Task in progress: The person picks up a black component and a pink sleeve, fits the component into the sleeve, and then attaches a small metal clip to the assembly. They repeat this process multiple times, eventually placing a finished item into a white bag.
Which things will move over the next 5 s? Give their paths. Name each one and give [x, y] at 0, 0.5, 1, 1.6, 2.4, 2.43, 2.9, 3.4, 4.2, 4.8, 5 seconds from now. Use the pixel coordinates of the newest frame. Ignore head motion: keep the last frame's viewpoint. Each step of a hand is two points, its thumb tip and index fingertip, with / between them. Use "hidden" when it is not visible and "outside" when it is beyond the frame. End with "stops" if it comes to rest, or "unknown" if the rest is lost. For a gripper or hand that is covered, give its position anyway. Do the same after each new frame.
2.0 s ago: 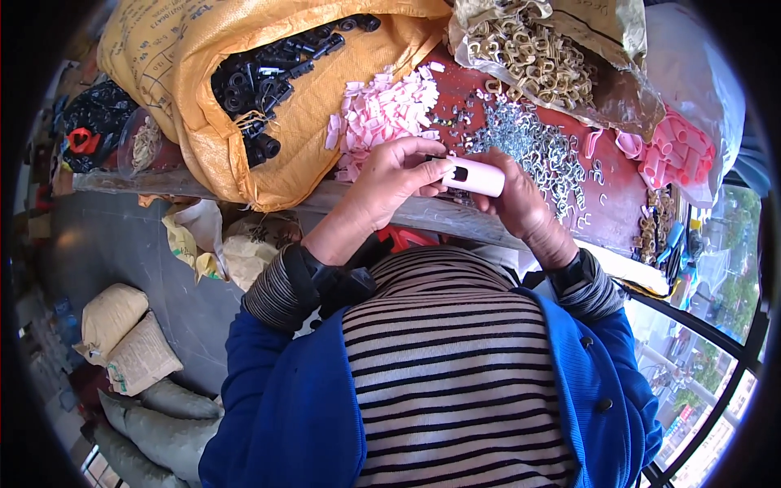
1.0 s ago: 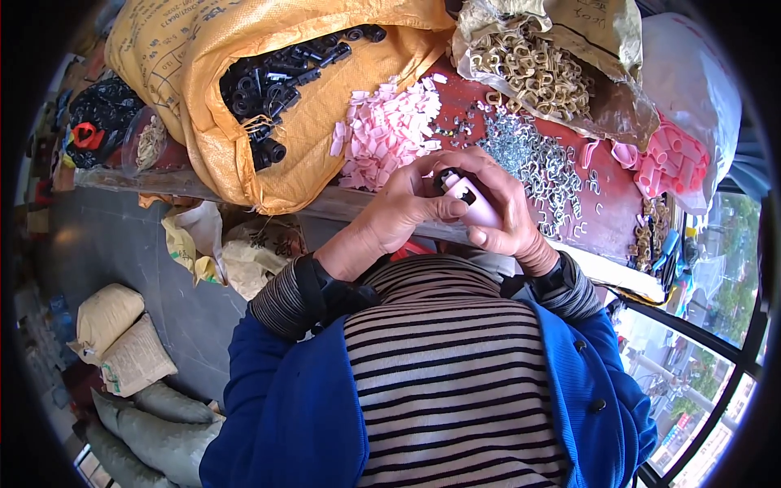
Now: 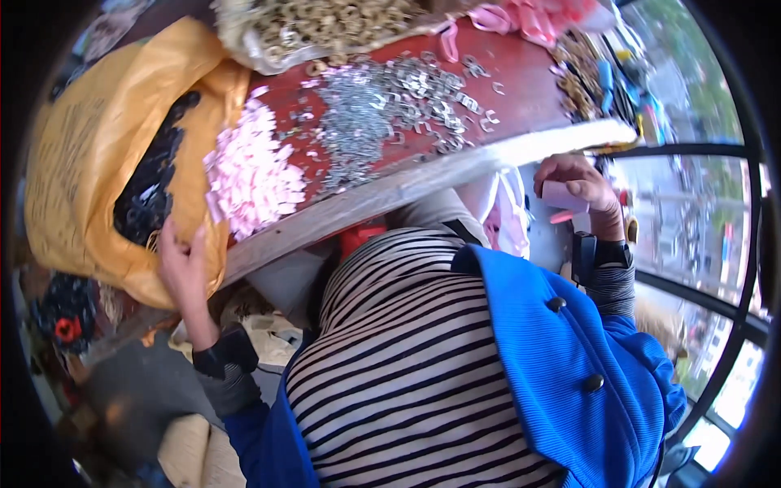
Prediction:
black plastic component: hidden hidden [171, 249] [203, 224] [267, 174] [270, 173] [287, 182] [277, 188] [349, 143] [359, 134] [354, 135]
left hand: [197, 230]/[174, 215] [193, 247]/[181, 230] [172, 246]/[170, 238] [185, 229]/[196, 209] [290, 169]/[290, 166] [292, 169]/[293, 166] [313, 176]/[314, 176] [297, 182]/[300, 178] [380, 146]/[376, 134] [390, 135]/[388, 132] [383, 133]/[384, 133]
right hand: [576, 186]/[541, 179] [530, 216]/[529, 216] [430, 134]/[431, 128] [418, 129]/[420, 122] [414, 111]/[413, 105] [415, 111]/[415, 105] [440, 110]/[447, 108] [433, 120]/[429, 110] [410, 126]/[406, 129] [415, 130]/[415, 129] [418, 124]/[422, 118]

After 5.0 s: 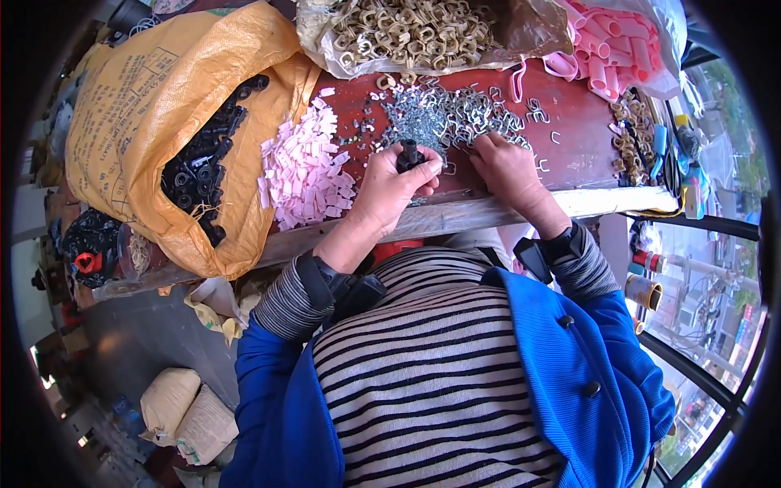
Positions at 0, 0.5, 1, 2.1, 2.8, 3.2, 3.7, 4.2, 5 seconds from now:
black plastic component: [409, 156] [416, 167] [399, 157] [401, 170] [406, 185] [406, 195] [379, 174] [388, 171] [399, 160]
small metal spring: [448, 165] [444, 169] hidden [433, 178] hidden hidden hidden hidden hidden
left hand: [436, 161]/[438, 160] [442, 172]/[444, 168] [428, 158]/[429, 167] [419, 169]/[427, 173] [393, 177]/[412, 175] [398, 192]/[413, 186] [367, 179]/[381, 180] [378, 168]/[391, 170] [393, 159]/[404, 160]
right hand: [472, 157]/[476, 151] [453, 162]/[450, 182] [461, 171]/[466, 165] [434, 185]/[435, 175] [424, 194]/[416, 184] [419, 202]/[413, 194] [483, 127]/[482, 111] [505, 118]/[511, 121] [524, 116]/[528, 123]

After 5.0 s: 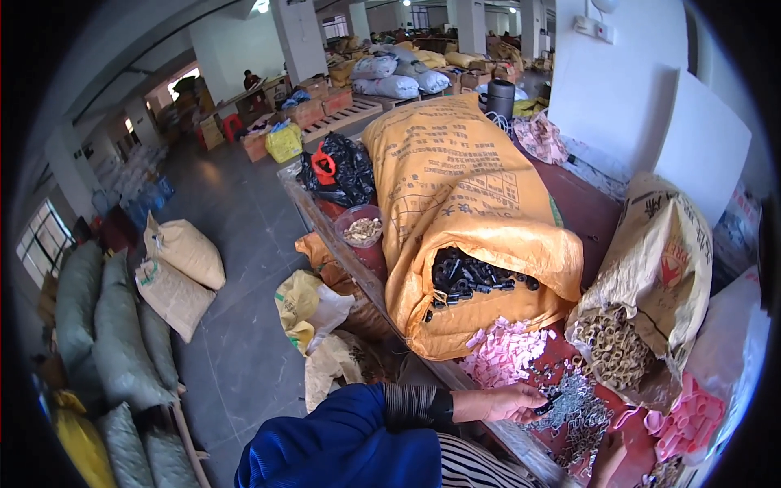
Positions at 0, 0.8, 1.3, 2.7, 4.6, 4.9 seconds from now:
black plastic component: [545, 403] [573, 413] [559, 394] [552, 417] [516, 431] [515, 404]
beige plastic lever: hidden hidden hidden hidden [517, 431] [511, 406]
U-shaped metal clip: hidden hidden [567, 409] [550, 423] hidden hidden
left hand: [545, 399]/[546, 405] [565, 411]/[571, 408] [547, 396]/[558, 391] [542, 415]/[548, 417] [519, 421]/[516, 431] [507, 401]/[514, 408]
right hand: [609, 435]/[607, 440] [578, 422]/[574, 429] [569, 411]/[563, 416] [549, 429]/[556, 425] [516, 439]/[521, 401] [553, 360]/[555, 348]

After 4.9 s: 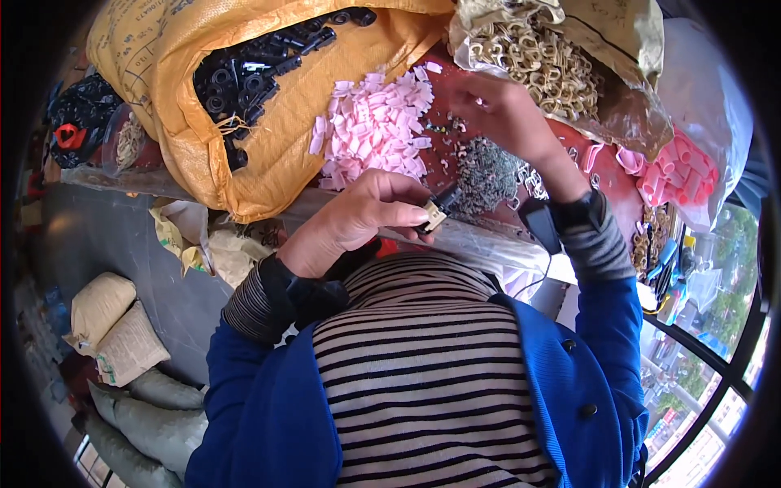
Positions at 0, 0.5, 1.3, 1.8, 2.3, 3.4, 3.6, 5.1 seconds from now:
black plastic component: [437, 209] [396, 175] [447, 202] [382, 151] [367, 157] [437, 168] [432, 170] [450, 209]
pink plastic sleeve: hidden hidden hidden hidden hidden [629, 168] [629, 186] [494, 223]
beige plastic lever: [432, 216] [395, 181] [385, 167] [380, 159] [367, 163] [429, 171] [424, 174] [453, 213]
small pink plastic tab: hidden hidden [460, 193] hidden hidden [480, 154] stops
left hand: [422, 216]/[440, 212] [377, 180]/[398, 175] [434, 189]/[451, 186] [368, 154]/[390, 159] [355, 155]/[373, 153] [429, 164]/[438, 151] [423, 168]/[430, 155] [457, 213]/[459, 203]
right hand: [459, 110]/[453, 90] [435, 70]/[438, 63] [456, 200]/[457, 176] [423, 60]/[422, 47] [460, 54]/[460, 46] [619, 166]/[631, 154] [634, 191]/[641, 186] [482, 244]/[483, 200]

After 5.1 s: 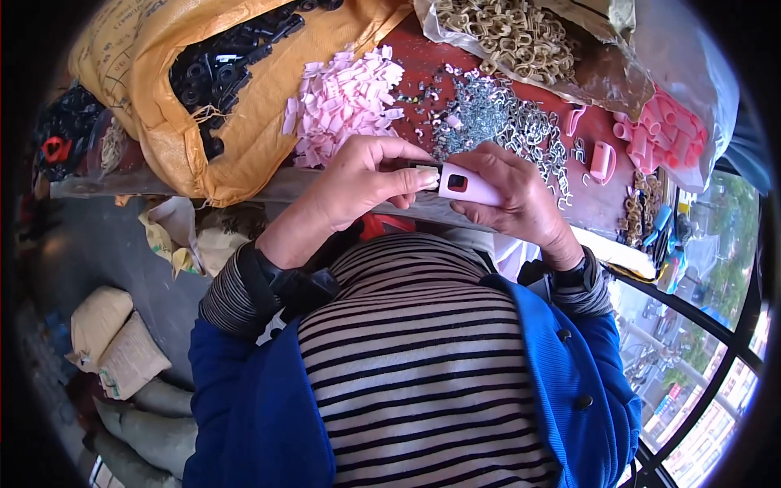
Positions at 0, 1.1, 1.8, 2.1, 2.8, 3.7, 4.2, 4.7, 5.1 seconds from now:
black plastic component: [423, 174] [451, 210] hidden hidden hidden hidden hidden hidden hidden
pink plastic sleeve: [471, 185] [482, 226] hidden hidden hidden hidden hidden hidden hidden
black plastic component: hidden hidden hidden hidden hidden hidden [295, 28] [394, 103] [445, 149]
small metal spring: hidden hidden hidden hidden hidden [453, 158] [487, 160] [471, 177] hidden
left hand: [430, 176]/[433, 168] [457, 215]/[461, 171] [398, 163]/[398, 124] [343, 129]/[342, 104] [409, 150]/[411, 131] [429, 134]/[425, 127] [302, 34]/[298, 13] [380, 76]/[390, 73] [424, 129]/[436, 132]
right hand: [461, 209]/[458, 162] [470, 269]/[449, 200] [547, 296]/[546, 266] [524, 217]/[523, 207] [498, 164]/[502, 159] [467, 159]/[458, 164] [494, 164]/[493, 157] [481, 178]/[480, 152] [471, 182]/[485, 130]

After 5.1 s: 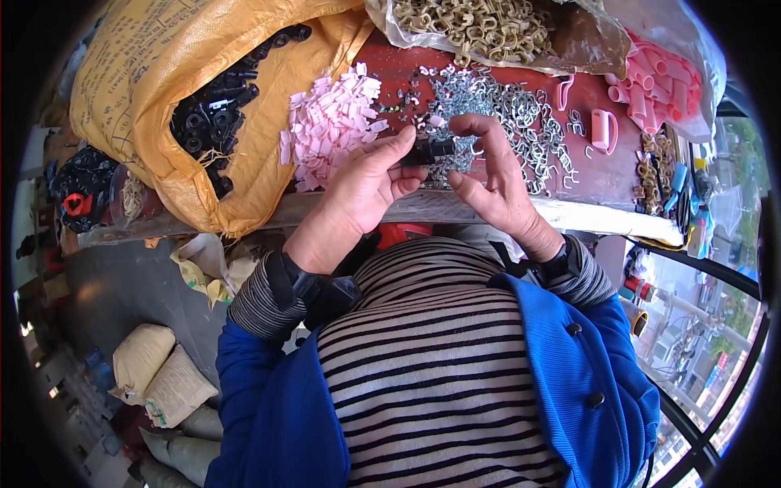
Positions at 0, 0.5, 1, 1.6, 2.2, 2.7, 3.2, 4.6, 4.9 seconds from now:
black plastic component: [427, 151] [441, 154] [435, 178] [404, 157] [438, 136] [420, 141] [417, 141] [425, 151] [432, 154]
U-shaped metal clip: hidden hidden hidden hidden [461, 140] [441, 157] [455, 140] [444, 153] hidden
left hand: [402, 136]/[417, 136] [417, 147]/[436, 146] [417, 173]/[435, 177] [382, 155]/[403, 157] [417, 137]/[436, 133] [398, 145]/[415, 136] [398, 146]/[417, 140] [412, 161]/[423, 153] [415, 165]/[431, 153]
right hand: [456, 178]/[461, 124] [447, 165]/[445, 118] [434, 187]/[422, 145] [515, 133]/[520, 126] [467, 135]/[461, 144] [452, 151]/[452, 159] [460, 145]/[460, 155] [432, 177]/[435, 162] [441, 169]/[445, 144]

